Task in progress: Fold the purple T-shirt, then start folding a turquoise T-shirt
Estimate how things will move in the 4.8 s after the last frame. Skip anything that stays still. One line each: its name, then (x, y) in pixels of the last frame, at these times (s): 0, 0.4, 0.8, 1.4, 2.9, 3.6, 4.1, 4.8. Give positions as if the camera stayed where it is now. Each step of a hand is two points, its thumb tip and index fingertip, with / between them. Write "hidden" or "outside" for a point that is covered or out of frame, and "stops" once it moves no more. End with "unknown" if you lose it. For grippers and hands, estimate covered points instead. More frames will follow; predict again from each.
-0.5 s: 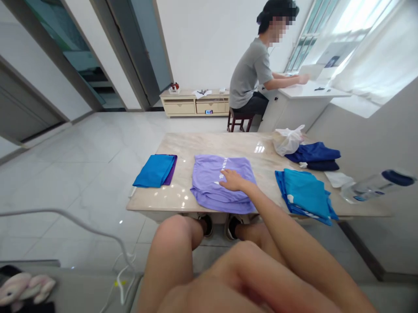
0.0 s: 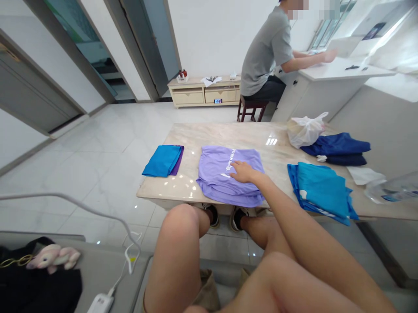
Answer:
light purple printed T-shirt: (229, 175) (229, 175) (231, 175) (232, 168) (227, 174) (233, 172) (226, 172) (219, 169)

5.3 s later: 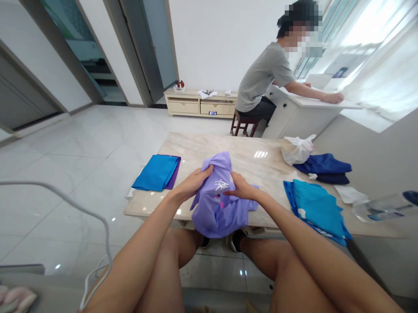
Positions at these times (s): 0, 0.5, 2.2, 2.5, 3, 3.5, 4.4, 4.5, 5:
light purple printed T-shirt: (220, 199) (218, 194) (222, 206) (222, 206) (234, 210) (262, 281) outside outside outside
left hand: (216, 164)/(219, 171) (195, 151)/(204, 161) unknown
right hand: (225, 193)/(222, 174) (239, 181)/(235, 181) (246, 192)/(246, 192) (247, 194)/(247, 193) (271, 171)/(271, 173) (325, 237)/(309, 225) (363, 238)/(352, 222) (363, 227)/(352, 217) (384, 206)/(365, 202)

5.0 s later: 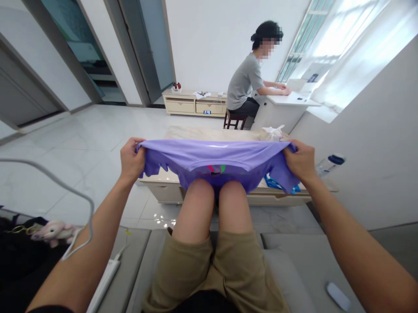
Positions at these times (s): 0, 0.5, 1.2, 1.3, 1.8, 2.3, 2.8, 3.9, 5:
light purple printed T-shirt: (216, 163) (215, 153) (215, 152) (215, 152) (215, 152) (215, 157) (216, 156) (217, 169) hidden
left hand: (147, 142)/(146, 144) (178, 132)/(178, 130) (201, 152)/(197, 147) (201, 147)/(198, 143) (193, 174)/(195, 168) (193, 173)/(194, 169) (203, 158)/(200, 152) (196, 169)/(198, 164) (188, 167)/(188, 162)
right hand: (282, 143)/(280, 146) (248, 127)/(251, 128) (228, 153)/(233, 149) (227, 148)/(232, 145) (233, 177)/(231, 170) (237, 176)/(236, 170) (229, 161)/(232, 155) (241, 164)/(240, 162) unknown

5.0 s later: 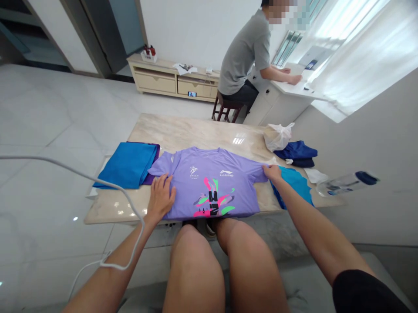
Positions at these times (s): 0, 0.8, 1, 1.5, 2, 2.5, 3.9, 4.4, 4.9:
light purple printed T-shirt: hidden (201, 186) (207, 186) (207, 186) (207, 186) (207, 186) hidden (219, 184) (214, 183)

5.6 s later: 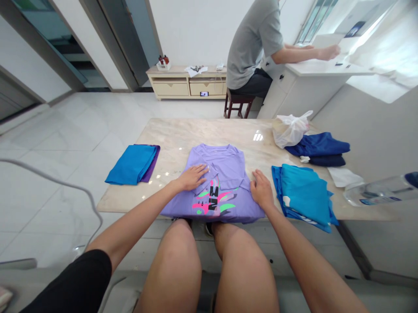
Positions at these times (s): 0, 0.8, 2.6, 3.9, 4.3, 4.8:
light purple printed T-shirt: (214, 183) (214, 183) (204, 192) (200, 192) (202, 192) (202, 170)
left hand: (205, 179)/(209, 171) (197, 172)/(199, 162) (186, 170)/(179, 170) (160, 188)/(167, 188) (180, 194)/(180, 181) (187, 161)/(185, 152)
right hand: (253, 181)/(251, 171) (243, 175)/(240, 165) (228, 172)/(233, 171) (246, 195)/(240, 194) (226, 197)/(227, 185) (221, 163)/(223, 154)

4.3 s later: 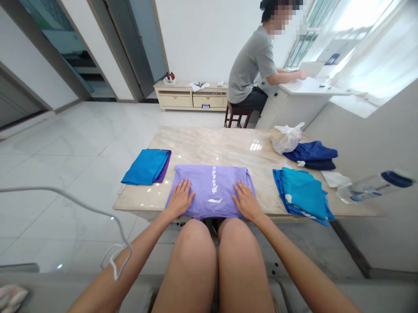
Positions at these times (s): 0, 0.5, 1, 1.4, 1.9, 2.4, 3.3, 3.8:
light purple printed T-shirt: (213, 190) (212, 171) stops
left hand: (192, 193)/(191, 182) (197, 164)/(194, 156) (177, 223)/(192, 213) (203, 294)/(190, 271) (188, 283)/(166, 253) (181, 272)/(157, 244) (229, 187)/(229, 181) (245, 197)/(237, 181)
right hand: (234, 195)/(234, 186) (227, 166)/(228, 159) (249, 215)/(234, 210) (231, 290)/(258, 256) (232, 311)/(259, 282) (224, 302)/(248, 278) (248, 178)/(256, 177) (243, 181)/(244, 185)

